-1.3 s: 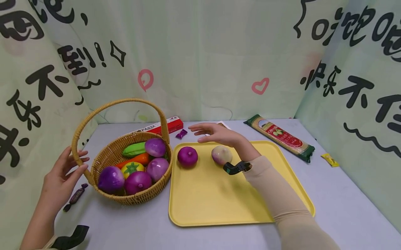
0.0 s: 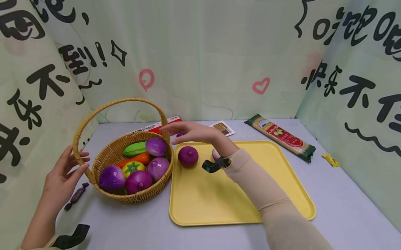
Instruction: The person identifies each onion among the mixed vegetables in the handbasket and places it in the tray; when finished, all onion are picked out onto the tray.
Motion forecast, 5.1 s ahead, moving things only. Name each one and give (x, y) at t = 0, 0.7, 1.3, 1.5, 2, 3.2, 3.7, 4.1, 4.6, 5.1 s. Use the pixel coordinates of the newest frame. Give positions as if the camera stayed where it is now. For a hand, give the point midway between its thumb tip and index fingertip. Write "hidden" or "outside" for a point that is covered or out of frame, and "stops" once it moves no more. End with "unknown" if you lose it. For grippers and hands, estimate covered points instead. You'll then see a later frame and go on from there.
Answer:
right hand: (172, 136) (160, 138) (149, 141) (146, 142) (140, 144) (123, 153) (116, 160) (109, 164) (108, 170) (112, 181)

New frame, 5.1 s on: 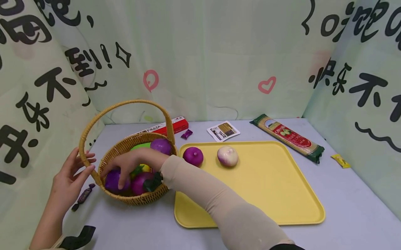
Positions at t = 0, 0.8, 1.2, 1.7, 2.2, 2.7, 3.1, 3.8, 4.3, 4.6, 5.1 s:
dark purple onion: (117, 181) (116, 179) (115, 176) (117, 170) (124, 164) (132, 160) (140, 156) (157, 148) (170, 142) (175, 141) (190, 136)
right hand: (117, 182) (117, 181) (116, 177) (118, 170) (126, 162) (135, 158) (142, 154) (159, 145) (173, 139) (180, 138) (194, 134)

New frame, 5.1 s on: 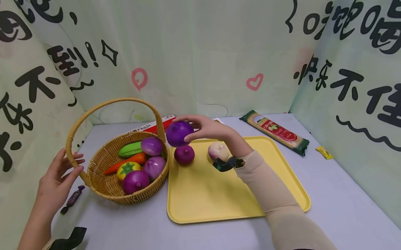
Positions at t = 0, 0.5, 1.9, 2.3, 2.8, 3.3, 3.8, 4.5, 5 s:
dark purple onion: (180, 133) (190, 130) (219, 129) (225, 128) (236, 127) (241, 128) (249, 130) (256, 137) (256, 142)
right hand: (184, 131) (195, 127) (225, 126) (230, 125) (241, 124) (246, 125) (254, 127) (262, 134) (262, 139)

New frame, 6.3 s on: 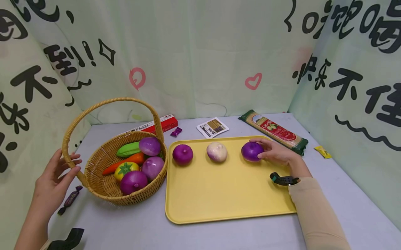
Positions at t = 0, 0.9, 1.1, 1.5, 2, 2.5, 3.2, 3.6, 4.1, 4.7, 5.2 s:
right hand: (257, 148) (257, 150) (257, 150) (258, 149) (261, 147) (262, 145) (266, 132) (262, 131) (255, 129) (242, 128) (226, 129)

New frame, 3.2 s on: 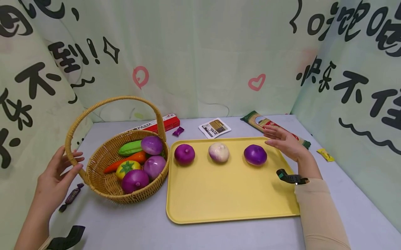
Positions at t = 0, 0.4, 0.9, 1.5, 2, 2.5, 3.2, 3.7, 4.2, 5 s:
light purple onion: (152, 145) (152, 145) (152, 145) (152, 145) (152, 145) (152, 145) (152, 145) (152, 145) (147, 147) (143, 148)
right hand: (269, 134) (265, 132) (258, 131) (244, 129) (229, 129) (206, 134) (171, 141) (159, 145) (153, 142) (147, 139)

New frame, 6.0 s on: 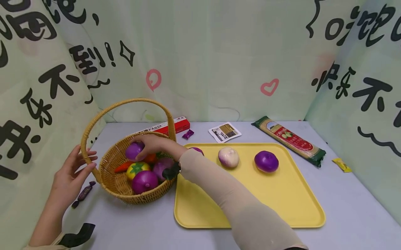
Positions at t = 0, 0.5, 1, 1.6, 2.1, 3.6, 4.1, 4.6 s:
light purple onion: (136, 151) (137, 151) (135, 149) (137, 144) (142, 143) (163, 154) (178, 163) (189, 174)
right hand: (140, 151) (144, 150) (140, 149) (143, 144) (148, 143) (169, 154) (183, 165) (194, 173)

